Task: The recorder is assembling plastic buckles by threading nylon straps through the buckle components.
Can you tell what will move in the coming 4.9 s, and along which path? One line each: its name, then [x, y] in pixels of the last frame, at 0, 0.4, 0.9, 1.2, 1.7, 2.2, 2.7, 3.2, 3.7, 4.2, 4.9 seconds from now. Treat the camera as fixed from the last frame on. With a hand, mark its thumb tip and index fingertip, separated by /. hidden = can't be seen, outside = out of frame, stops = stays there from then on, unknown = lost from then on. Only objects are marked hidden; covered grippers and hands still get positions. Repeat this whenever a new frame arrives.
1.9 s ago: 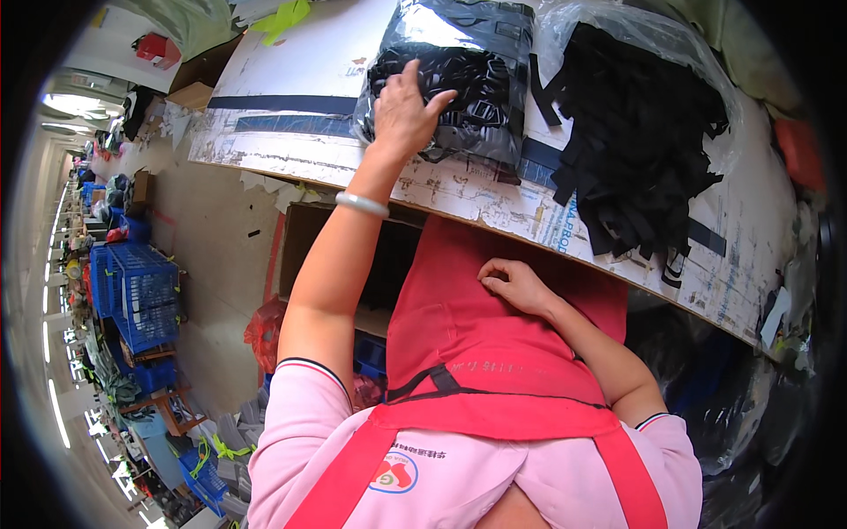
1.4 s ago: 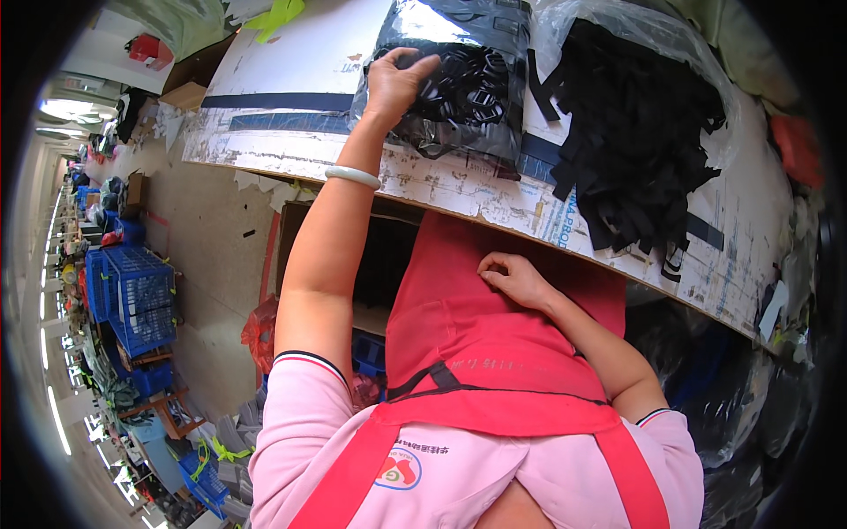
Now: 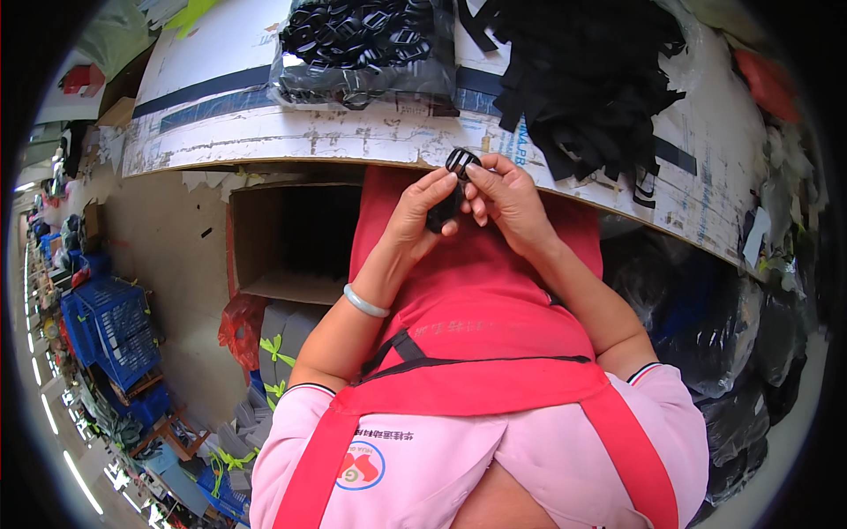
handful of black plastic buckles: [453, 185] [435, 199] [450, 202] [449, 186] [440, 193] [443, 203] [433, 198] [435, 196] [439, 204] [425, 229] [429, 214]
black nylon strap: hidden hidden [516, 123] [532, 145] [500, 234] [498, 246] [493, 239] [485, 226] [487, 220] [471, 228] [474, 196]
left hand: [448, 174]/[467, 176] [430, 179]/[447, 176] [453, 191]/[457, 199] [452, 183]/[453, 192] [452, 196]/[447, 188] [451, 208]/[451, 196] [444, 204]/[442, 192] [444, 201]/[438, 195] [454, 209]/[451, 201] [428, 191]/[440, 194] [451, 204]/[453, 199]
right hand: [478, 167]/[473, 169] [489, 177]/[491, 170] [511, 130]/[518, 117] [534, 127]/[536, 118] [480, 197]/[484, 210] [474, 210]/[479, 223] [472, 197]/[468, 207] [469, 191]/[468, 173] [465, 179]/[456, 171] [460, 196]/[450, 198] [480, 198]/[474, 186]

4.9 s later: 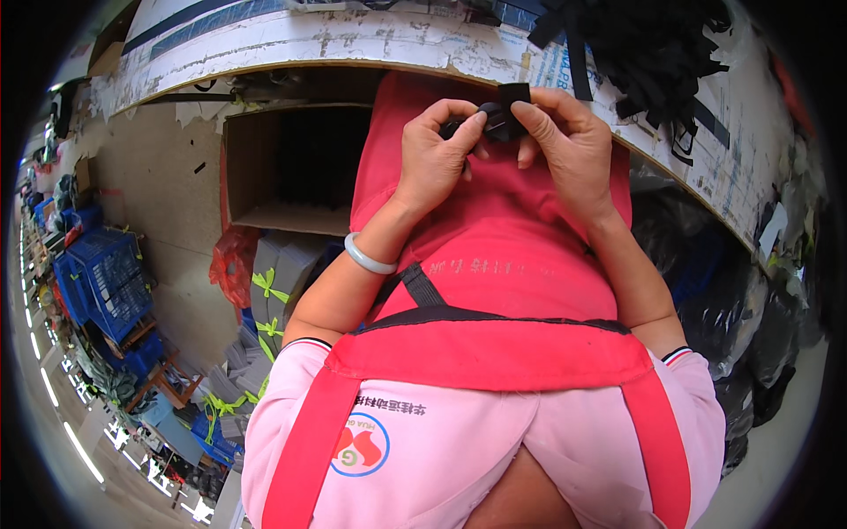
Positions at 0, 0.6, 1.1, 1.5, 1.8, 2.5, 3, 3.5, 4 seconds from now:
handful of black plastic buckles: [454, 130] [451, 129] [441, 168] [439, 170] [438, 191] [458, 143] [460, 163] [450, 148] [469, 129]
black nylon strap: [510, 112] [489, 129] [484, 167] [489, 158] [474, 71] hidden hidden hidden hidden
black nylon strap: [580, 70] [580, 70] [580, 70] [580, 70] [580, 70] [580, 70] [580, 70] [570, 75] [569, 86]
left hand: [481, 120]/[482, 116] [478, 126]/[479, 115] [476, 164]/[488, 151] [476, 167]/[489, 155] [436, 152]/[450, 147] [457, 136]/[466, 135] [463, 135]/[478, 158] [452, 118]/[468, 126] [474, 117]/[483, 124]
right hand: [521, 112]/[513, 100] [503, 118]/[497, 123] [498, 147]/[496, 155] [500, 136]/[502, 133] [488, 72]/[486, 61] [469, 140]/[467, 129] [584, 95]/[564, 76] [548, 92]/[551, 69] [550, 122]/[549, 105]

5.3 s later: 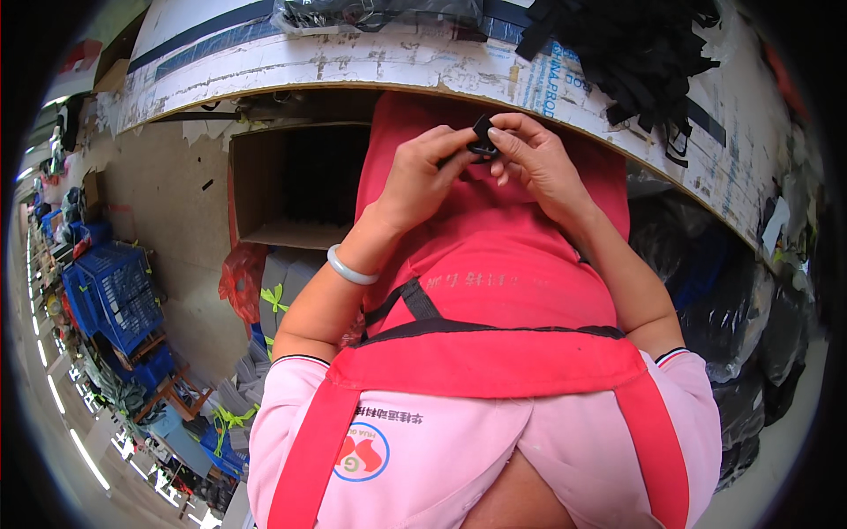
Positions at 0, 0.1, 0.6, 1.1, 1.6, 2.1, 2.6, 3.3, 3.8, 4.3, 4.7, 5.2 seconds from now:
handful of black plastic buckles: [457, 156] [439, 157] [440, 148] [441, 152] [427, 161] [433, 183] [448, 214] [452, 183] [463, 178] [454, 158] [457, 133] [452, 139]
black nylon strap: [484, 134] [481, 136] [478, 149] [485, 162] [474, 158] [483, 173] [432, 91] hidden hidden hidden hidden hidden
black nylon strap: hidden hidden hidden hidden hidden hidden hidden hidden hidden [560, 65] [516, 176] [516, 162]
left hand: [474, 156]/[479, 132] [464, 144]/[470, 131] [459, 126]/[465, 119] [472, 148]/[473, 134] [463, 159]/[466, 145] [469, 186]/[473, 176] [461, 173]/[478, 186] [448, 143]/[452, 151] [469, 151]/[472, 165] [444, 133]/[459, 142] [458, 131]/[467, 131] [468, 141]/[465, 129]
right hand: [497, 133]/[487, 128] [496, 132]/[488, 126] [499, 139]/[499, 148] [490, 142]/[493, 156] [493, 144]/[479, 144] [488, 145]/[484, 149] [463, 76]/[457, 56] [466, 157]/[466, 156] [481, 163]/[479, 154] [572, 70]/[570, 54] [497, 136]/[496, 146] [494, 121]/[489, 133]

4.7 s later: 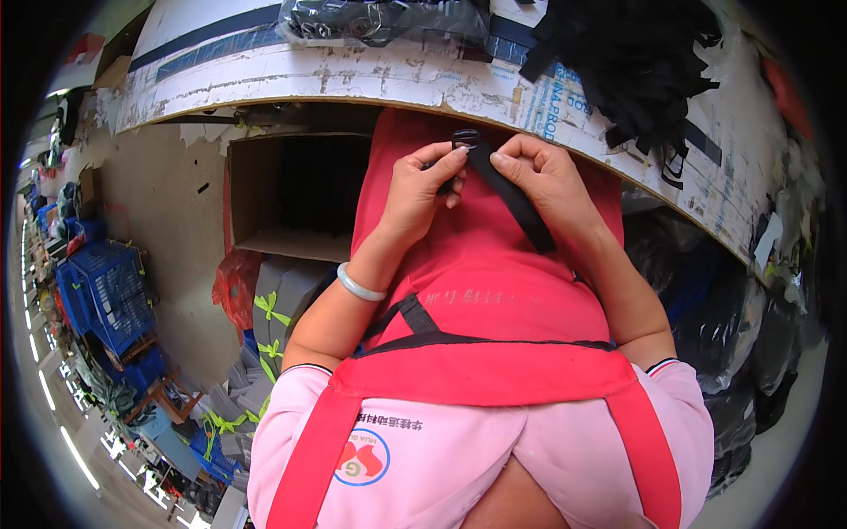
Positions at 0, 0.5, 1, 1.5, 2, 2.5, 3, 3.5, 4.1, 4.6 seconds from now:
handful of black plastic buckles: [458, 153] [453, 160] [447, 171] [441, 165] [434, 176] [440, 206] [453, 222] [457, 196] [445, 170] [457, 155]
black nylon strap: [515, 198] [515, 185] [504, 184] [481, 154] [470, 156] [483, 178] [457, 117] hidden hidden hidden
black nylon strap: [539, 61] [539, 61] [539, 61] [539, 61] [539, 61] [539, 61] [539, 61] [539, 61] [539, 61] [493, 146]
left hand: [459, 152]/[468, 151] [469, 162]/[466, 150] [464, 170]/[466, 157] [458, 145]/[467, 139] [468, 168]/[472, 150] [481, 205]/[493, 191] [456, 193]/[469, 184] [466, 185]/[464, 182] [460, 172]/[460, 163] [452, 156]/[467, 156]
right hand: [498, 159]/[496, 168] [496, 144]/[490, 155] [492, 145]/[479, 144] [501, 147]/[495, 143] [490, 150]/[487, 146] [493, 154]/[487, 151] [479, 105]/[479, 90] [475, 176]/[475, 185] [521, 125]/[522, 94] [506, 142]/[500, 139]

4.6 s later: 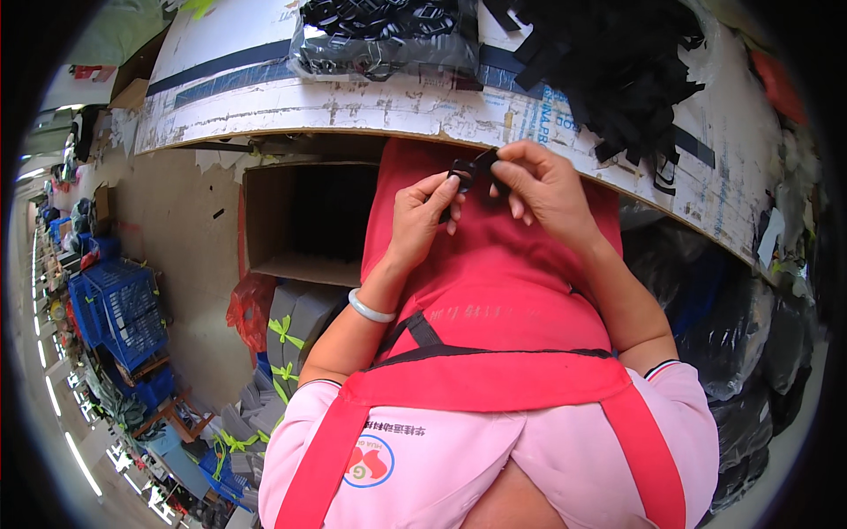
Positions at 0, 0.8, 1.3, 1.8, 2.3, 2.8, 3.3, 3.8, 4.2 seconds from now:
handful of black plastic buckles: [458, 180] [447, 190] [446, 185] [436, 191] [436, 216] [438, 227] [428, 253] [453, 232] [458, 210]
black nylon strap: [486, 169] [468, 181] [475, 178] [471, 192] [475, 214] [478, 219] [389, 196] hidden hidden
black nylon strap: hidden hidden hidden hidden hidden hidden hidden [586, 117] [506, 117]
left hand: [452, 181]/[467, 181] [460, 188]/[465, 167] [454, 170]/[462, 165] [462, 185]/[465, 173] [468, 208]/[472, 195] [469, 216]/[477, 208] [422, 223]/[428, 212] [456, 224]/[466, 209] [464, 210]/[477, 192]
right hand: [500, 165]/[495, 163] [487, 169]/[477, 165] [494, 172]/[490, 170] [490, 170]/[485, 178] [484, 182]/[482, 187] [484, 187]/[485, 190] [404, 170]/[406, 154] [591, 125]/[579, 104] [525, 152]/[517, 138]

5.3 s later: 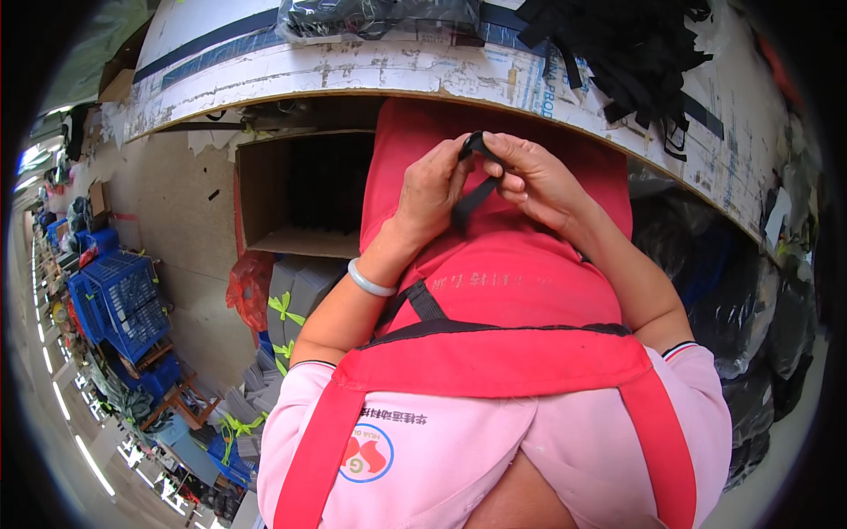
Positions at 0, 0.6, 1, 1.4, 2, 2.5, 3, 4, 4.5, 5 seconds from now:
handful of black plastic buckles: [468, 145] [450, 181] [446, 145] [434, 160] [434, 185] [435, 198] [433, 200] [428, 142] [445, 148] [450, 147]
black nylon strap: [480, 188] [477, 149] [487, 149] [477, 146] [479, 166] [481, 179] [485, 162] hidden hidden hidden
black nylon strap: hidden hidden hidden hidden hidden hidden hidden [474, 191] [499, 196] [477, 176]
left hand: [468, 158]/[475, 140] [463, 148]/[477, 149] [462, 136]/[467, 126] [464, 149]/[467, 136] [467, 169]/[477, 160] [469, 185]/[479, 177] [464, 187]/[475, 181] [432, 150]/[443, 148] [445, 159]/[452, 145] [439, 164]/[447, 149]
right hand: [496, 137]/[486, 151] [484, 143]/[477, 139] [500, 140]/[503, 149] [495, 133]/[489, 135] [497, 136]/[495, 142] [488, 150]/[486, 145] [493, 139]/[492, 132] [463, 166]/[463, 175] [457, 154]/[455, 175] [473, 133]/[462, 137]

